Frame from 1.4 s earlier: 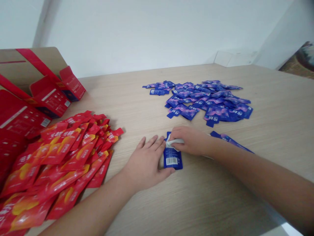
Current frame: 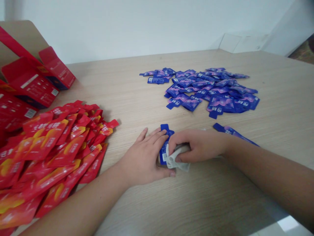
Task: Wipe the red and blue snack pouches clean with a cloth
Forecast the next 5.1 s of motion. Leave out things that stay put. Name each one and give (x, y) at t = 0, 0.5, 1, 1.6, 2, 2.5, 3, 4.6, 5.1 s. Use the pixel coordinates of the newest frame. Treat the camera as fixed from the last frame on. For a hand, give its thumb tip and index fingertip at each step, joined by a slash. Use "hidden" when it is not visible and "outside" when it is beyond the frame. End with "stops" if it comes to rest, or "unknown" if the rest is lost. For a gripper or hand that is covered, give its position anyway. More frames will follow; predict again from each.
white cloth: (178, 158) (171, 158) (170, 151) (171, 134) (169, 150) (170, 136) (167, 141) (171, 120) (189, 128)
blue snack pouch: (166, 147) (165, 145) (163, 144) (165, 145) (164, 145) (166, 145) (167, 145) (145, 132) (227, 143)
left hand: (175, 178)/(171, 137) (172, 169)/(170, 134) (172, 167)/(167, 128) (163, 160)/(164, 125) (169, 164)/(167, 129) (168, 161)/(164, 125) (168, 161)/(164, 123) (146, 131)/(152, 121) (174, 167)/(177, 139)
right hand: (178, 161)/(171, 159) (170, 161)/(168, 161) (170, 152)/(167, 153) (170, 135)/(167, 134) (169, 154)/(166, 154) (168, 139)/(165, 137) (167, 143)/(164, 144) (168, 123)/(168, 122) (202, 136)/(210, 132)

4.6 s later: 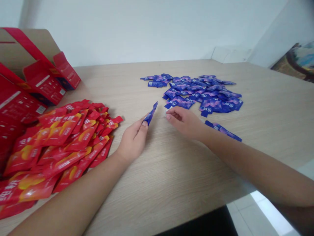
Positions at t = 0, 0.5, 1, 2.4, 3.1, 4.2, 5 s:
white cloth: (169, 115) (182, 119) (182, 119) (182, 119) (171, 119) (166, 127) (166, 130)
blue snack pouch: (150, 115) (203, 119) (220, 133) stops
blue snack pouch: hidden hidden hidden (166, 147) (165, 144) (162, 141) (161, 141)
left hand: (148, 122)/(153, 116) (171, 155)/(173, 132) (171, 154)/(172, 137) (171, 158)/(165, 126) (172, 162)/(162, 126) (165, 157)/(160, 119) (163, 156)/(161, 121)
right hand: (166, 117)/(166, 117) (193, 127)/(200, 125) (216, 141)/(224, 128) unknown

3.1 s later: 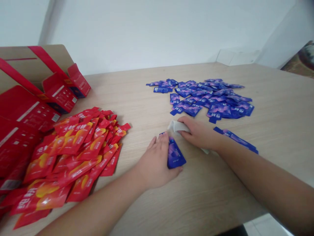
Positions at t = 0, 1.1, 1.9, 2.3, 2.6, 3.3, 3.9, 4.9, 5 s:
white cloth: (180, 127) (176, 137) (175, 138) (172, 144) (173, 140) (171, 146) (172, 133) (172, 130) (174, 127)
blue snack pouch: (174, 152) (170, 150) (170, 149) (170, 150) (170, 149) (167, 143) stops
left hand: (182, 171)/(170, 134) (174, 166)/(168, 127) (172, 164)/(169, 129) (172, 164)/(168, 127) (172, 164)/(169, 128) (174, 159)/(164, 129) (173, 160)/(166, 130) stops
right hand: (180, 132)/(176, 127) (174, 140)/(166, 138) (173, 140)/(166, 138) (172, 142)/(165, 142) (175, 139)/(167, 139) (174, 147)/(165, 145) (175, 137)/(165, 136) (173, 131)/(168, 128) (174, 128)/(169, 124)

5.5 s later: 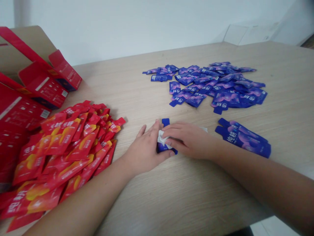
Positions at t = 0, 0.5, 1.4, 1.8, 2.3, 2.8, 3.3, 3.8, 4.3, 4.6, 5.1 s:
white cloth: (164, 140) (166, 138) (167, 142) (166, 139) (171, 124) (167, 132) (170, 134) (168, 148) (167, 130) (170, 131) (169, 128)
left hand: (173, 154)/(162, 123) (173, 153)/(163, 123) (171, 154)/(164, 123) (173, 154)/(165, 124) (174, 154)/(165, 123) (173, 151)/(164, 122) (160, 140)/(164, 124) (159, 145)/(165, 126) (171, 151)/(162, 123) stops
right hand: (167, 141)/(162, 141) (169, 141)/(164, 142) (167, 146)/(159, 142) (169, 139)/(163, 138) (174, 127)/(166, 124) (169, 133)/(162, 134) (172, 135)/(165, 134) (171, 146)/(165, 150) (169, 130)/(163, 130) (171, 135)/(164, 131) (170, 129)/(165, 127)

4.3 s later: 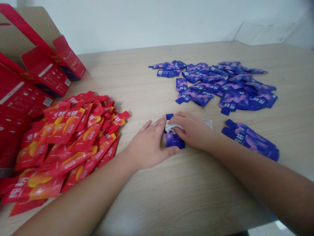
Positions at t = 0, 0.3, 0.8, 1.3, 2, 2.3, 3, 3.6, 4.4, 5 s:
white cloth: (173, 127) (176, 128) (175, 125) (188, 112) (181, 144) (179, 136) (182, 131) (182, 128) (179, 147) (180, 142)
blue snack pouch: (174, 134) (174, 135) (173, 135) (173, 124) (177, 142) (175, 143) (177, 144) (179, 143) (178, 142) (177, 141)
left hand: (176, 148)/(168, 119) (176, 149)/(168, 117) (173, 149)/(168, 117) (172, 147)/(177, 132) (182, 164)/(174, 115) (181, 164)/(173, 117) (184, 166)/(176, 121) (185, 163)/(177, 124) (184, 160)/(176, 124) (177, 156)/(174, 124)
right hand: (175, 127)/(168, 127) (177, 132)/(170, 128) (176, 126)/(170, 124) (184, 113)/(183, 108) (181, 144)/(174, 140) (178, 138)/(173, 135) (181, 134)/(176, 129) (182, 130)/(179, 129) (182, 147)/(177, 148) (182, 143)/(175, 138)

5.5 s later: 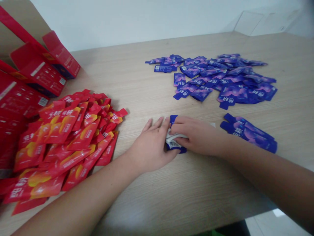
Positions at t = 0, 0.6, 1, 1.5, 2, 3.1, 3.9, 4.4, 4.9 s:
white cloth: (175, 138) (178, 137) (176, 127) (188, 113) (198, 121) stops
blue snack pouch: (175, 138) (176, 135) (176, 134) (171, 121) (186, 121) (240, 137) (228, 120) (228, 120) hidden
left hand: (177, 150)/(172, 120) (176, 149)/(172, 120) (178, 148)/(171, 119) (164, 129)/(163, 136) (178, 148)/(184, 131) (180, 150)/(185, 129) (174, 134)/(179, 122) (171, 130)/(180, 123) (178, 128)/(181, 122)
right hand: (177, 138)/(172, 139) (179, 137)/(174, 131) (176, 129)/(175, 128) (183, 112)/(185, 109) (182, 115)/(173, 115) (235, 133)/(243, 108) (183, 60)/(188, 53) (181, 70)/(183, 66) unknown

